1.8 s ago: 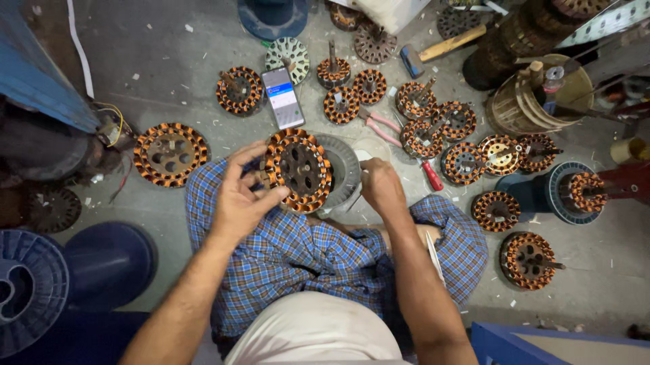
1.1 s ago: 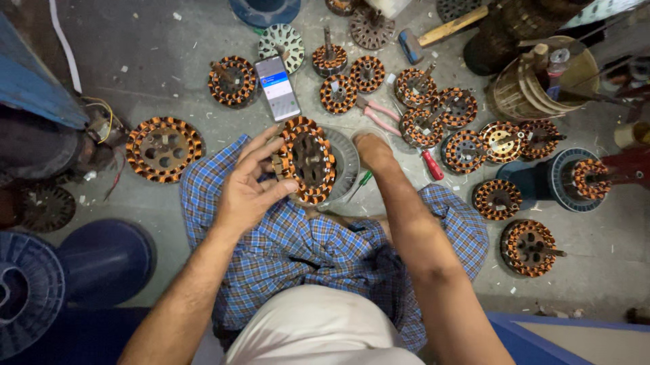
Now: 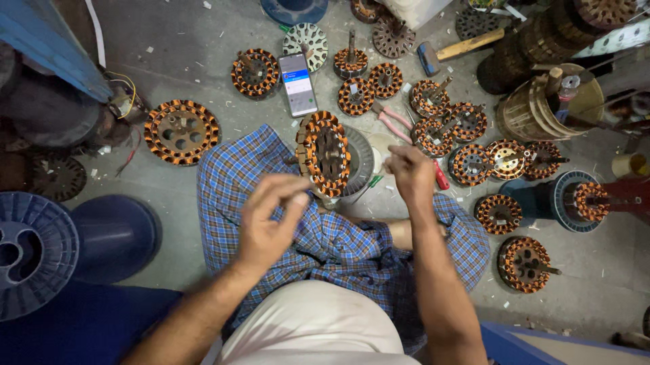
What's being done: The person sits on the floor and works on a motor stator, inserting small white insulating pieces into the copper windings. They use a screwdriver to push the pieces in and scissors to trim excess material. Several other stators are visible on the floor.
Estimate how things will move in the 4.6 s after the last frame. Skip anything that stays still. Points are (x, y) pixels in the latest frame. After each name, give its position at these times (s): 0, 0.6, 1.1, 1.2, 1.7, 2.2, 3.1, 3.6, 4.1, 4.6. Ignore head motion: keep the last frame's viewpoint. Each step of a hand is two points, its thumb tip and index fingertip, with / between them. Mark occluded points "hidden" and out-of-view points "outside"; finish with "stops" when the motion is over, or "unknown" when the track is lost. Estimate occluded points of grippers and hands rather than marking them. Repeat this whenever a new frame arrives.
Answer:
small white insulating piece: hidden (378, 226) (396, 222) (399, 222) (414, 220) (416, 219) (393, 233) (397, 249) (391, 244) (397, 242)
blue-handled scissors: (443, 258) (443, 258) (446, 288) (446, 289) (406, 283) (406, 280) (431, 277) (428, 312) stops
left hand: (306, 199)/(307, 185) (374, 229)/(378, 216) (395, 225)/(397, 216) (397, 224)/(399, 215) (410, 221)/(412, 214) (416, 221)/(418, 213) (388, 237)/(391, 229) (392, 252)/(395, 244) (382, 247)/(385, 242) (390, 246)/(392, 234)
right hand: (389, 161)/(390, 152) (403, 258)/(407, 246) (444, 326)/(455, 298) (442, 326)/(455, 298) (384, 319)/(408, 267) (381, 316)/(406, 266) (417, 320)/(436, 275) (400, 258)/(404, 244) (396, 253)/(399, 245) (398, 249)/(403, 238)

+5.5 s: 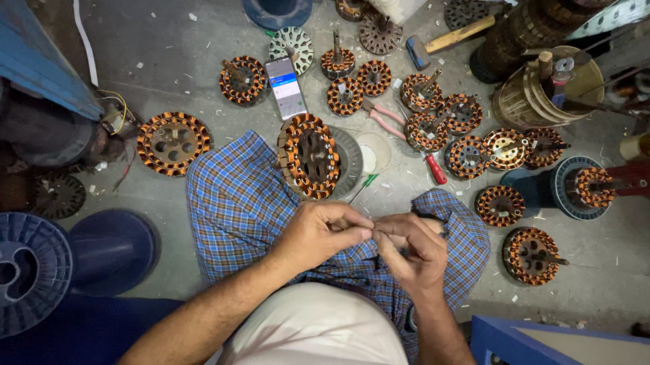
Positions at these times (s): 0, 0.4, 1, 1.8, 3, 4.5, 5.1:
large copper-wound stator: (309, 155) (309, 155) (309, 155) (314, 158) (344, 159) (344, 162) (345, 164)
small white insulating piece: (373, 230) (368, 229) (368, 226) (357, 210) (360, 170) (353, 171) (354, 172)
left hand: (367, 235)/(368, 226) (362, 234)/(363, 226) (359, 230)/(362, 221) (307, 202)/(296, 111) (345, 177)/(347, 113) (341, 174)/(348, 120) (342, 182)/(344, 116)
right hand: (377, 233)/(381, 224) (371, 237)/(375, 225) (373, 234)/(376, 222) (363, 219)/(364, 206) (364, 182)/(369, 174) (358, 175)/(354, 167) (363, 174)/(362, 170)

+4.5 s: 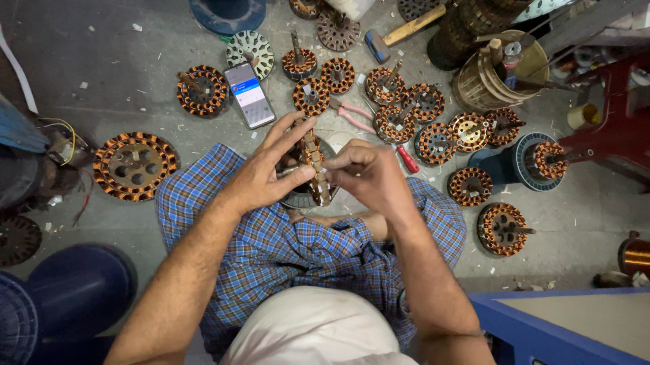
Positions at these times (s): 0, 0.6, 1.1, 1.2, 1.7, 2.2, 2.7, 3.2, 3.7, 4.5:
green-handled screwdriver: (344, 183) (344, 183) (344, 183) (344, 183) (344, 183) (344, 183) (344, 183) (342, 176) (365, 180) (358, 214)
left hand: (312, 175)/(313, 120) (314, 182)/(308, 117) (315, 184)/(310, 120) (315, 184)/(311, 119) (308, 180)/(311, 118) (307, 176)/(312, 115) (310, 176)/(312, 114) (331, 191)/(314, 108) (328, 185)/(316, 106) (327, 192)/(317, 109)
right hand: (329, 173)/(325, 165) (335, 172)/(333, 167) (330, 177)/(330, 171) (329, 178)/(329, 172) (324, 176)/(326, 167) (325, 174)/(331, 166) (354, 149)/(359, 143) (339, 180)/(353, 174) (358, 188)/(363, 180) (341, 198)/(352, 192)

